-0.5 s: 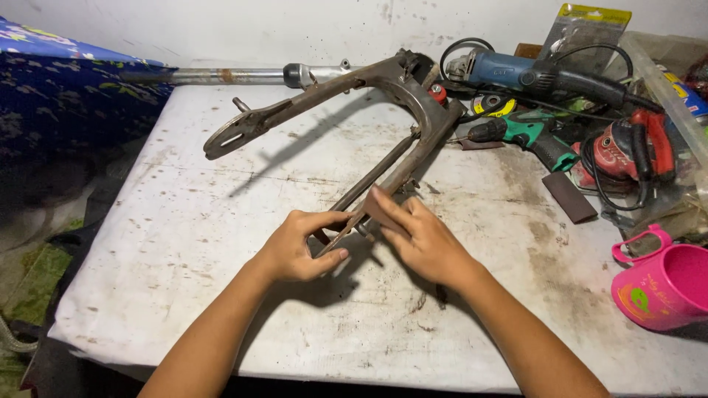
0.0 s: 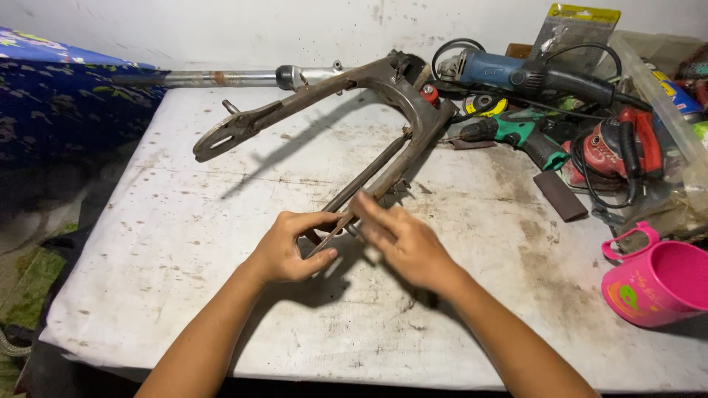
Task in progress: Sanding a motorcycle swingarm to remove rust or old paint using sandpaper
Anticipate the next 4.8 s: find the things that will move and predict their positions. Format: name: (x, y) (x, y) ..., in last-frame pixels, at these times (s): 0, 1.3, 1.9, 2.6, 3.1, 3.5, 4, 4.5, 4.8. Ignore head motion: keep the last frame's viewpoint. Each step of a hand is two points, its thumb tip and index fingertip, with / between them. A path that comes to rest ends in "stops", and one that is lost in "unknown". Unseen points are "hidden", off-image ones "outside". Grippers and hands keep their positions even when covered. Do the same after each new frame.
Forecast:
folded brown sandpaper piece: (366, 209) (346, 210) (346, 205) (350, 198) (337, 206) (322, 219) (326, 213) (319, 224) (313, 229)
left hand: (339, 251)/(343, 219) (336, 251)/(341, 221) (336, 249)/(340, 220) (343, 258)/(346, 226) (341, 275)/(349, 222) (346, 256)/(351, 237) (345, 260)/(346, 242) (335, 259)/(339, 241) (331, 258)/(338, 241)
right hand: (371, 228)/(363, 192) (340, 261)/(336, 203) (337, 272)/(334, 196) (336, 267)/(339, 192) (324, 269)/(333, 192) (302, 319)/(303, 227) (313, 274)/(320, 206) (305, 297)/(302, 228) (303, 299)/(297, 229)

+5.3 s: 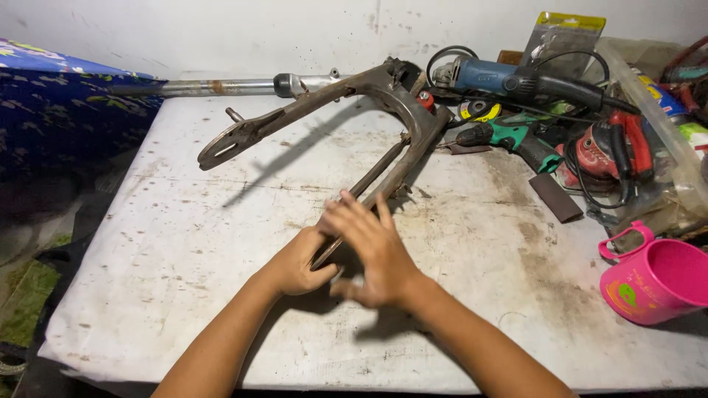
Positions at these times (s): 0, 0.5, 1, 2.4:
rusty metal motorcycle swingarm: (406, 106) (413, 104) (418, 102) (418, 87)
folded brown sandpaper piece: (331, 223) (342, 214) (355, 202) (422, 144)
left hand: (338, 265)/(348, 251) (338, 263)/(349, 244) (343, 256)/(357, 216) (326, 209)/(335, 218)
right hand: (327, 301)/(320, 218) (334, 256)/(337, 205) (356, 248)/(351, 202) (424, 111)/(421, 133)

